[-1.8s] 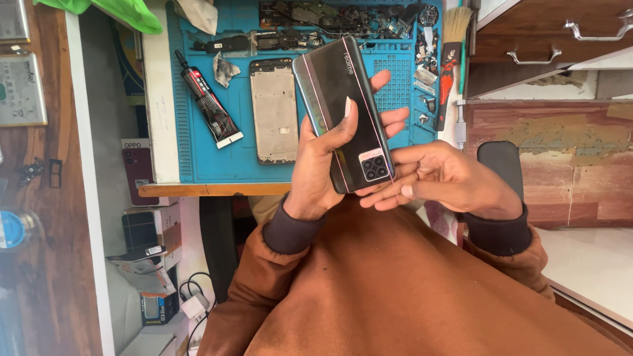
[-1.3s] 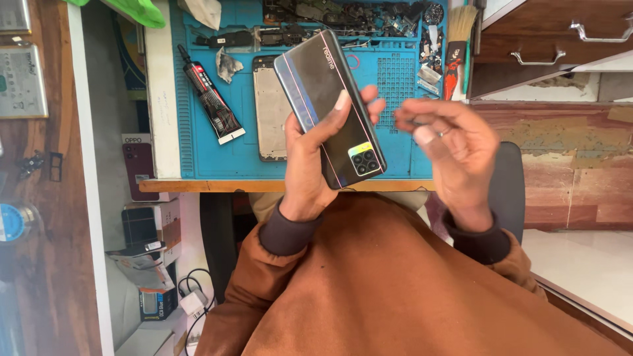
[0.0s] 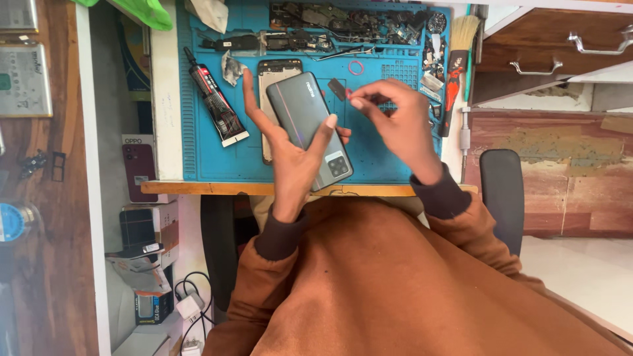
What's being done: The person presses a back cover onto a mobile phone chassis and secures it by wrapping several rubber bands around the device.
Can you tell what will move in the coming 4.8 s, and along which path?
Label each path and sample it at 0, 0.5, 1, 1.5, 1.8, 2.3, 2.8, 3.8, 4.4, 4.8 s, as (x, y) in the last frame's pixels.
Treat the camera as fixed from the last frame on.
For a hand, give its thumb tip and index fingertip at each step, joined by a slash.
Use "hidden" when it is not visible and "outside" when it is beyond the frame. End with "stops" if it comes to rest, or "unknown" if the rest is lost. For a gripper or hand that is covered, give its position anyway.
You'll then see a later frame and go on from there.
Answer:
black Realme smartphone: (310, 131) (319, 123) (314, 126) (288, 96) (340, 124) (382, 162) (347, 127) (348, 115) (347, 113) (344, 124)
pink rubber band: (356, 68) (356, 68) (356, 75) (360, 117) (446, 116) (417, 138) (370, 128) (367, 110) (365, 108) (292, 101)
pink rubber band: (349, 96) (357, 117) (354, 145) (354, 145) hidden hidden hidden hidden hidden hidden
left hand: (332, 115)/(286, 79) (353, 112)/(351, 114) (345, 109)/(342, 94) (322, 101)/(317, 106) (357, 132)/(325, 75) (393, 175)/(401, 163) (351, 101)/(360, 62) (347, 88)/(360, 71) (347, 86)/(360, 69) (351, 89)/(356, 75)
right hand: (355, 103)/(354, 98) (367, 104)/(363, 98) (368, 80)/(366, 75) (430, 134)/(417, 129) (430, 124)/(440, 49) (402, 190)/(381, 102) (392, 211)/(372, 207) (403, 164)/(380, 141) (433, 139)/(380, 138) (426, 133)/(414, 115)

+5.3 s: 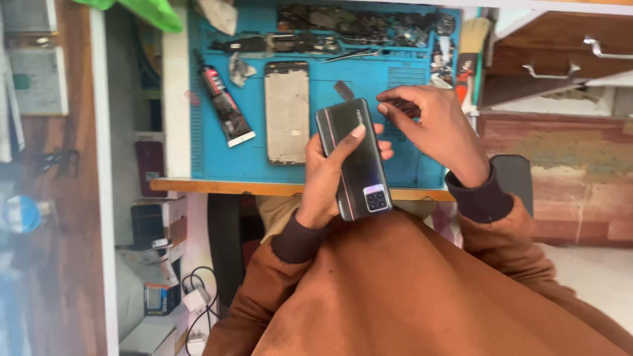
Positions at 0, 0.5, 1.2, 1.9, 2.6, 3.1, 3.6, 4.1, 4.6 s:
black Realme smartphone: (353, 159) (285, 171) (238, 152) (359, 151) (362, 145) (349, 130) (353, 129) (354, 135) (351, 130)
pink rubber band: (193, 98) (217, 106) (249, 118) (446, 113) (374, 141) (367, 123) stops
left hand: (357, 127)/(366, 117) (282, 148)/(292, 133) (250, 118)/(236, 108) (372, 142)/(339, 90) (308, 102)/(376, 75) (311, 86)/(344, 112) (310, 75)/(345, 58) (323, 79)/(354, 63) (317, 75)/(347, 57)
right hand: (382, 107)/(380, 96) (201, 106)/(200, 94) (253, 111)/(256, 111) (417, 162)/(426, 55) (396, 216)/(374, 202) (407, 168)/(394, 138) (397, 191)/(394, 149) (393, 175)/(393, 159) (396, 172)/(390, 153)

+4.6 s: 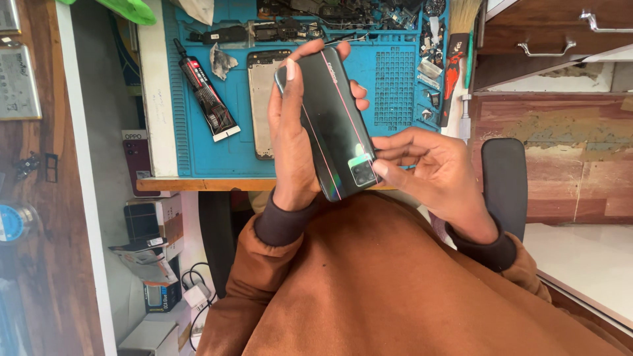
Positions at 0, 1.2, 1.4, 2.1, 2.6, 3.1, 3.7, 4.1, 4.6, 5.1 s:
black Realme smartphone: (329, 124) (320, 120) (318, 119) (315, 122) (320, 127) (333, 124) (329, 128) (324, 120) (328, 119) (312, 112)
pink rubber band: (348, 114) (340, 109) (336, 109) (334, 114) (340, 118) (349, 120) (348, 120) (341, 112) (349, 104) (352, 93)
left hand: (288, 66)/(321, 44) (269, 66)/(304, 42) (264, 67)/(298, 40) (255, 78)/(286, 44) (261, 84)/(296, 53) (280, 77)/(313, 50) (289, 69)/(322, 49) (277, 64)/(312, 41) (304, 87)/(321, 62) (279, 75)/(298, 49)
right hand: (382, 166)/(374, 145) (374, 181)/(369, 141) (372, 179)/(369, 139) (372, 188)/(367, 147) (380, 190)/(377, 175) (380, 207)/(365, 171) (379, 177)/(369, 126) (384, 175)/(370, 125) (367, 133)/(370, 119) (400, 136)/(399, 144)

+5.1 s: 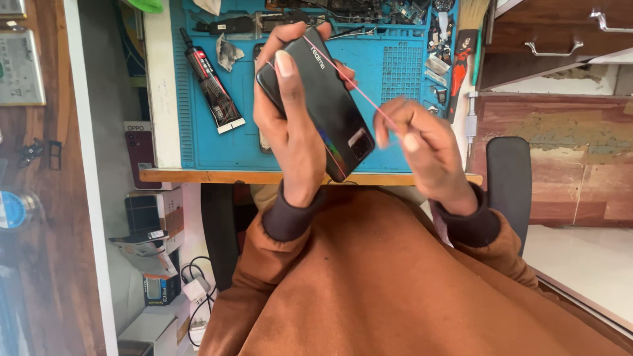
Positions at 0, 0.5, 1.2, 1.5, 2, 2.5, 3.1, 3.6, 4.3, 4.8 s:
black Realme smartphone: (316, 104) (303, 100) (308, 105) (306, 104) (306, 106) (307, 102) (315, 101) (315, 104) (314, 103) (320, 120)
pink rubber band: (356, 87) (337, 90) (319, 98) (326, 94) (323, 94) (324, 91) (329, 91) (333, 91) (336, 96) (343, 111)
left hand: (284, 66)/(303, 40) (230, 59)/(261, 26) (235, 64)/(264, 35) (231, 64)/(262, 31) (288, 68)/(259, 32) (328, 75)/(261, 32) (331, 73)/(269, 34) (339, 75)/(294, 29) (346, 100)/(298, 20) (321, 85)/(308, 35)
right hand: (404, 130)/(402, 139) (411, 165)/(397, 178) (382, 166)/(365, 174) (399, 163)/(388, 180) (388, 157)/(380, 173) (390, 148)/(366, 157) (395, 155)/(387, 118) (376, 157)/(368, 119) (377, 154)/(366, 126) (373, 173)/(360, 132)

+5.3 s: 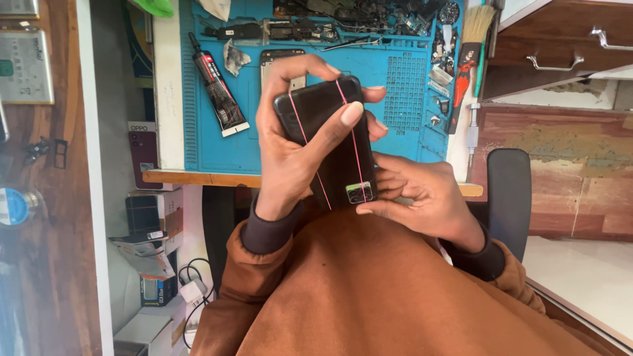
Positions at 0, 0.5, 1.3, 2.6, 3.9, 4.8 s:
black Realme smartphone: (329, 141) (330, 144) (331, 160) (302, 151) (363, 163) (355, 154)
pink rubber band: (354, 140) (357, 142) (354, 163) (320, 140) (378, 171) (375, 156)
pink rubber band: hidden hidden hidden hidden (469, 119) (435, 108)
left hand: (352, 109)/(330, 74) (356, 116)/(338, 87) (348, 130)/(340, 137) (308, 130)/(258, 84) (383, 157)/(376, 116) (357, 118)/(334, 52)
right hand: (368, 210)/(365, 154) (375, 209)/(368, 154) (379, 211)/(372, 170) (381, 213)/(370, 195) (487, 137)/(475, 58) (624, 186)/(558, 92)

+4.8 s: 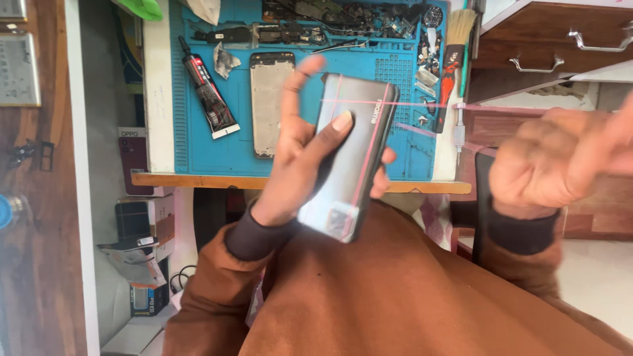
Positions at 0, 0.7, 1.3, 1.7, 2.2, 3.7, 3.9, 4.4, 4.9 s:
black Realme smartphone: (348, 156) (356, 166) (363, 174) (349, 179) (366, 174) (324, 128) (322, 128) (333, 128) (326, 123)
pink rubber band: (368, 158) (369, 176) (370, 191) (368, 185) (386, 183) (337, 102) (336, 103) (349, 101) (336, 95)
pink rubber band: (340, 147) (340, 147) hidden hidden hidden (352, 111) (359, 118) (369, 113) (360, 107)
pink rubber band: (425, 111) (405, 154) (385, 155) (369, 140) (376, 159) (315, 89) (314, 90) (326, 90) (314, 86)
left hand: (349, 121)/(325, 56) (373, 190)/(411, 151) (372, 156)/(389, 131) (325, 106)/(386, 140) (338, 128)/(385, 145) (359, 121)/(355, 118) (356, 123)/(353, 124) (361, 119)/(365, 121) (355, 109)/(359, 112)
right hand: (610, 184)/(544, 94) (397, 189)/(368, 148) (440, 135)/(432, 118) (410, 145)/(411, 121) (425, 157)/(414, 138) (366, 110)/(363, 104) (370, 110)/(365, 108) (374, 103)/(374, 99) (373, 109)/(376, 104)

